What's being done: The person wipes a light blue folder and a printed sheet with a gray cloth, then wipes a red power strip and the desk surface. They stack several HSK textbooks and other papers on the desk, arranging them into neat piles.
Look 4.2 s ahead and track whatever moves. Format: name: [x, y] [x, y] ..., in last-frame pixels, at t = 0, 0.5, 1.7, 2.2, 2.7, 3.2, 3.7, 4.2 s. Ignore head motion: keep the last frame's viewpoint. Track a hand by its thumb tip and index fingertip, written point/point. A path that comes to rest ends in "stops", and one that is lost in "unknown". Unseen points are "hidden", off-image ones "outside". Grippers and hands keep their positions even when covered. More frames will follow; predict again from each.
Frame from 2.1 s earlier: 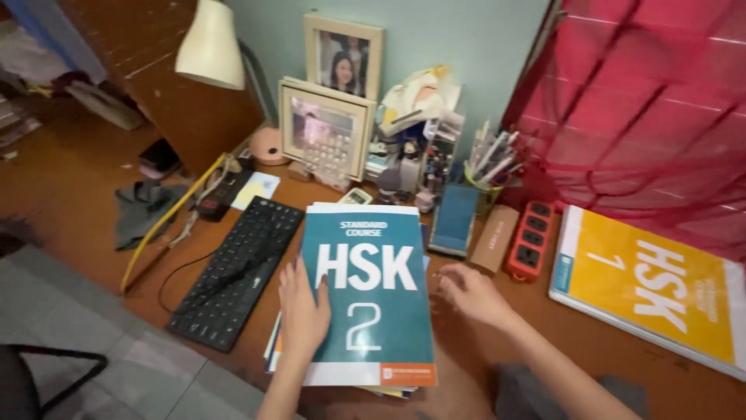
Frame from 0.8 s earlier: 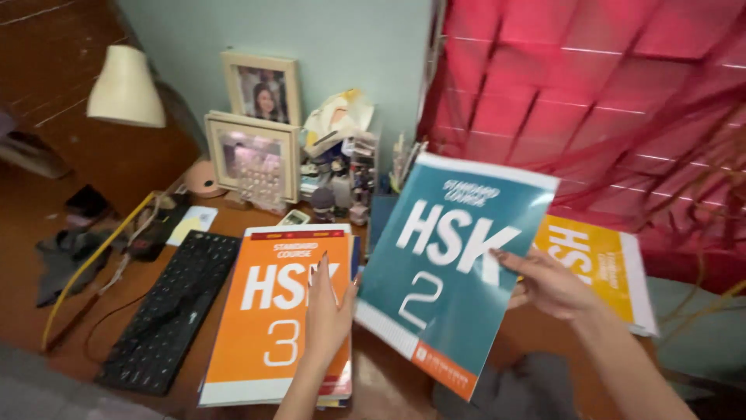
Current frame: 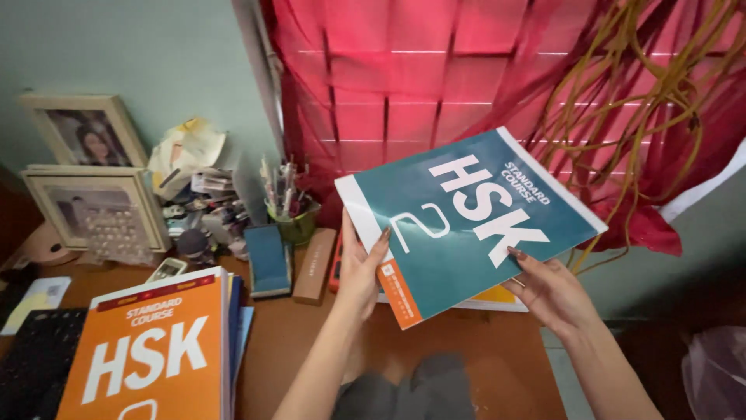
teal HSK 2 textbook: [464, 224] [475, 251] [454, 260] stops
left hand: [386, 230]/[342, 202] [399, 232]/[384, 208] [389, 264]/[383, 246] [390, 266]/[385, 247] [384, 256]/[374, 235] [316, 248]/[309, 221] [148, 355]/[138, 325] [136, 413]/[107, 386]
right hand: [525, 256]/[515, 244] [568, 258]/[551, 256] [517, 276]/[521, 273] [510, 271]/[518, 264] [537, 268]/[529, 260] [519, 234]/[512, 232] [333, 283]/[327, 287] [212, 352]/[232, 356]

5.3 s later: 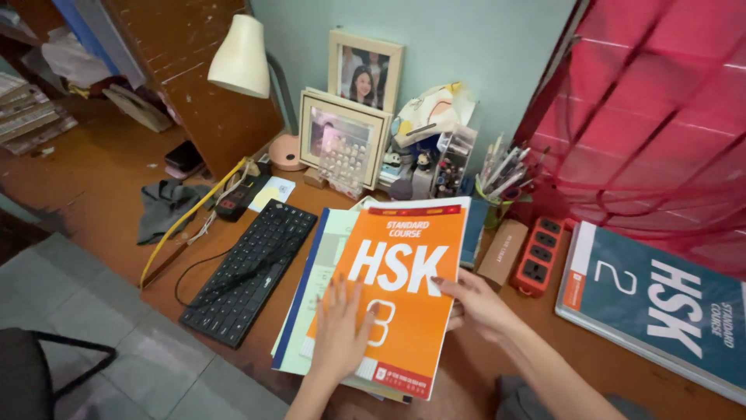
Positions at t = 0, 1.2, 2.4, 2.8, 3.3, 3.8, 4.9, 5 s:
orange HSK 3 textbook: [394, 292] [707, 289] [657, 304] [660, 299] [657, 298] [666, 303] stops
left hand: [373, 309]/[360, 276] [652, 262]/[643, 248] [575, 272]/[567, 260] [585, 272]/[580, 260] [579, 273]/[561, 254] [561, 250]/[564, 223] [334, 310]/[317, 280] [326, 305]/[309, 280]
right hand: [436, 281]/[433, 278] outside outside outside outside outside [425, 303]/[431, 298] [423, 301]/[431, 298]

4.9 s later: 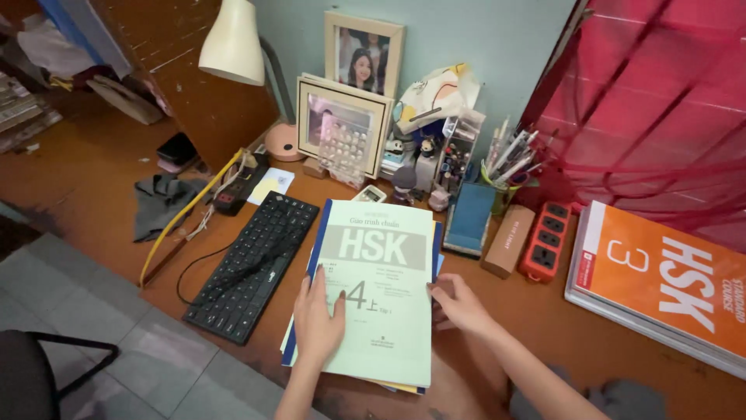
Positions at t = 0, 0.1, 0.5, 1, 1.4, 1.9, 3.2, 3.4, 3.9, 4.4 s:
pale green HSK 4 textbook: [371, 289] [371, 289] [389, 291] [434, 284] [572, 222] [726, 239] [677, 277] [672, 277] [670, 281] [701, 268]
left hand: [337, 296]/[319, 267] [329, 291]/[310, 267] [338, 302]/[328, 278] [378, 300]/[357, 270] [447, 264]/[405, 233] [643, 266]/[586, 220] [590, 252]/[581, 232] [579, 260]/[570, 234] [577, 267]/[572, 239] [595, 222]/[592, 207]
right hand: [430, 286]/[436, 281] [429, 284]/[436, 281] [436, 281]/[447, 281] [474, 274]/[459, 272] [616, 247]/[601, 235] outside outside outside outside outside

